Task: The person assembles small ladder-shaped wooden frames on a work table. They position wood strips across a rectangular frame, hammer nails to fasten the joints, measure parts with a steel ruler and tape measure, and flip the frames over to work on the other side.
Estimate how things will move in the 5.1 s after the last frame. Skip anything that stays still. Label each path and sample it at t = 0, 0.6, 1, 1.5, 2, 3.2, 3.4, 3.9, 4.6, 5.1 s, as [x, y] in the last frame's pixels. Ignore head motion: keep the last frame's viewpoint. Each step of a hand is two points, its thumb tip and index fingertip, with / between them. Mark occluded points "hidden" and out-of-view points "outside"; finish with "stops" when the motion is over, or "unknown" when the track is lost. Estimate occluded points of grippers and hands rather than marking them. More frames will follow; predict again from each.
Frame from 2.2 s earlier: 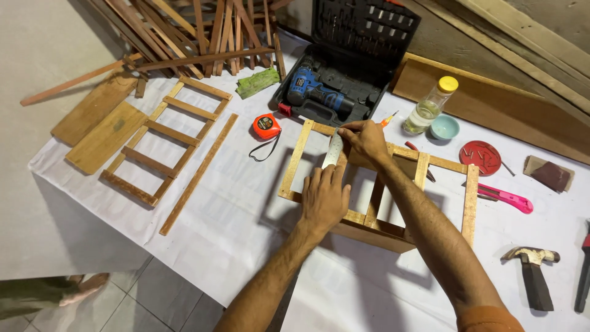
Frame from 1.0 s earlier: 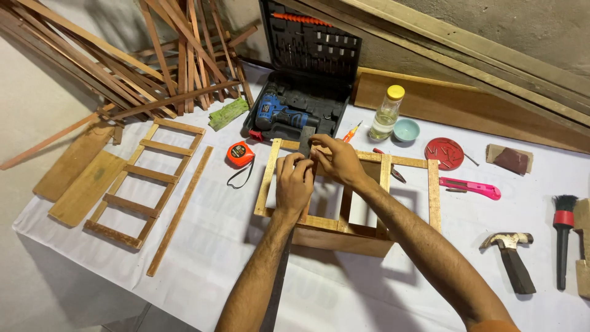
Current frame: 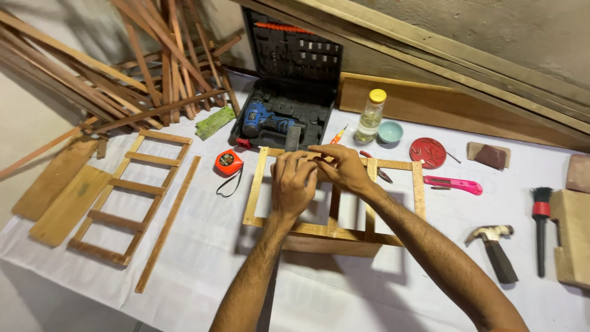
long steel ruler: [277, 235] [271, 203] [271, 203] [271, 203] [271, 203] [275, 247] [276, 246] [277, 247] [275, 254] [277, 254]
left hand: [314, 172]/[313, 166] [419, 163]/[418, 156] [426, 155]/[420, 150] [424, 152]/[417, 148] [422, 146]/[419, 141] [290, 180]/[278, 173] [289, 179]/[277, 176] [289, 178]/[278, 179] [288, 184]/[275, 183] [282, 187]/[277, 181]
right hand: [317, 162]/[310, 147] [429, 152]/[429, 149] [420, 159]/[423, 155] [414, 160]/[419, 159] [433, 129]/[438, 126] [296, 149]/[294, 142] [295, 150]/[295, 144] [292, 148]/[292, 146] [291, 154]/[290, 151] [292, 173]/[289, 162]

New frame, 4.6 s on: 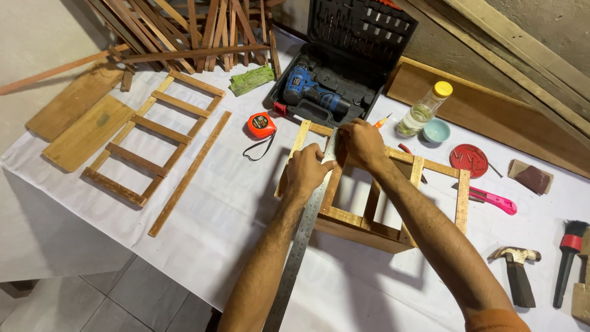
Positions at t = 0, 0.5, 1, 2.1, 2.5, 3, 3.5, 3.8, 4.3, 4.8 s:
long steel ruler: [304, 231] [305, 231] [300, 238] [300, 241] [298, 241] [298, 242] [299, 241] [299, 241] [297, 240] [234, 214]
left hand: [336, 164]/[321, 159] [327, 165]/[323, 157] [316, 187]/[304, 185] [311, 203]/[299, 220] [310, 205]/[307, 206] [314, 203]/[303, 198] [313, 204]/[302, 199] [313, 203]/[303, 202] [312, 201]/[300, 220] [248, 166]/[240, 185]
right hand: [343, 133]/[341, 129] [339, 153]/[338, 141] [339, 150]/[333, 144] [315, 186]/[306, 180] [308, 195]/[302, 192] [310, 194]/[304, 194] [307, 198]/[297, 196] [310, 199]/[299, 195] [319, 171]/[311, 164] [286, 155]/[289, 152]

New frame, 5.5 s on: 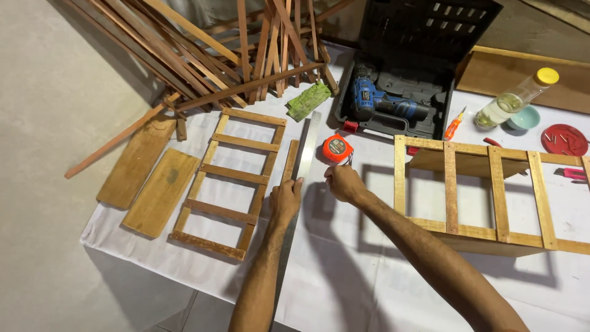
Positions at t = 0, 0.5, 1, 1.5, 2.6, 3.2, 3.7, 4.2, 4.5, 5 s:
light wooden ladder-shaped frame: [498, 192] [498, 192] [498, 192] [498, 192] [498, 192] [501, 197] [498, 198] [500, 201] [506, 202] [493, 197]
left hand: [302, 178]/[297, 192] [308, 183]/[295, 186] [378, 206]/[371, 190] [429, 245]/[415, 221] [415, 232]/[412, 223] [411, 232]/[410, 222] [419, 230]/[414, 222] [421, 236]/[420, 219] [471, 259]/[476, 223] [498, 252]/[493, 231]
right hand: [330, 179]/[327, 179] [323, 187]/[325, 181] [398, 195]/[404, 196] [468, 253]/[467, 228] [464, 245]/[471, 239] [462, 244]/[468, 238] [460, 245]/[468, 238] [469, 247]/[468, 226] [523, 271]/[530, 228] [535, 261]/[544, 222]

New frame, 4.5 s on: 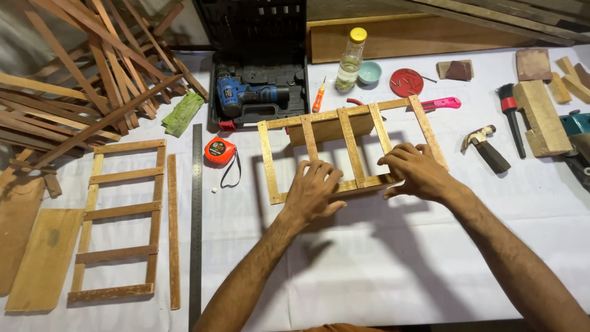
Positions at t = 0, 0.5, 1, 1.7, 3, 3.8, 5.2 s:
claw hammer with black handle: [486, 148] [486, 148] [486, 148] [486, 148] [486, 148] [474, 141] [426, 172]
left hand: [344, 206]/[335, 175] [370, 191]/[361, 175] [370, 188]/[360, 181] [373, 189]/[362, 179] [423, 160]/[415, 150] [471, 146]/[468, 136] [386, 153]/[369, 168]
right hand: [383, 200]/[378, 162] [395, 187]/[389, 154] [396, 183]/[386, 156] [398, 184]/[387, 154] [435, 157]/[439, 140] [465, 148]/[477, 140] [420, 181]/[423, 177]

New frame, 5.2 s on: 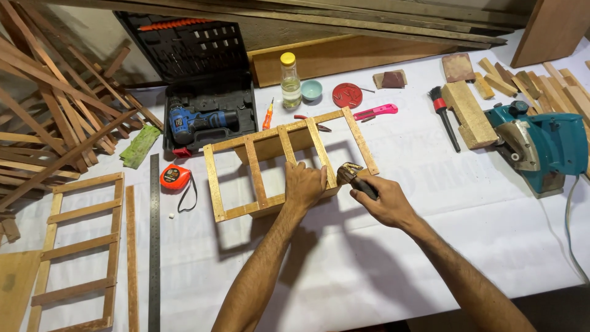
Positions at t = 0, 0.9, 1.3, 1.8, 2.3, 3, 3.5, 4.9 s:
claw hammer with black handle: [358, 183] [351, 183] [347, 183] [330, 185] [317, 191] [312, 196] [276, 205] [305, 188]
left hand: [327, 169]/[315, 184] [323, 170]/[315, 183] [323, 171]/[315, 184] [281, 171]/[279, 170] [281, 174]/[280, 174] [258, 176]/[259, 170] [246, 190]/[245, 189] [253, 180]/[252, 178]
right hand: [353, 192]/[358, 188] [349, 193]/[352, 189] [346, 193]/[347, 189] [329, 195]/[336, 199] [318, 202]/[320, 201] [313, 205]/[319, 205] [279, 216]/[285, 214] [302, 199]/[307, 202]

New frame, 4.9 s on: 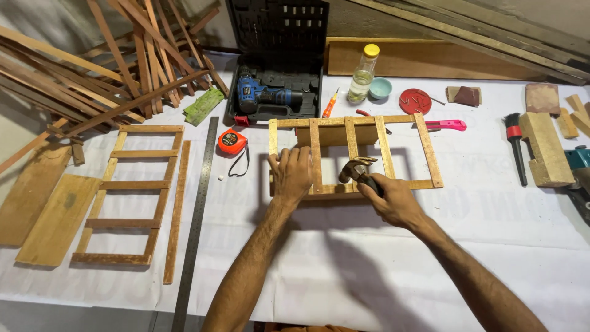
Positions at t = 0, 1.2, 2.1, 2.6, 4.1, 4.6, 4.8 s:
claw hammer with black handle: [363, 176] [370, 188] [411, 188] [392, 172] [350, 105] [351, 117] [371, 108]
left hand: [310, 158]/[308, 156] [354, 173]/[335, 169] [372, 174]/[359, 177] [362, 161]/[356, 158] [349, 150]/[330, 139] [352, 152]/[332, 146] [359, 153]/[338, 143]
right hand: [360, 186]/[362, 191] [372, 200]/[374, 196] [405, 198]/[412, 201] [390, 183]/[398, 193] [349, 114]/[356, 121] [350, 125]/[355, 123] [368, 117]/[374, 123]

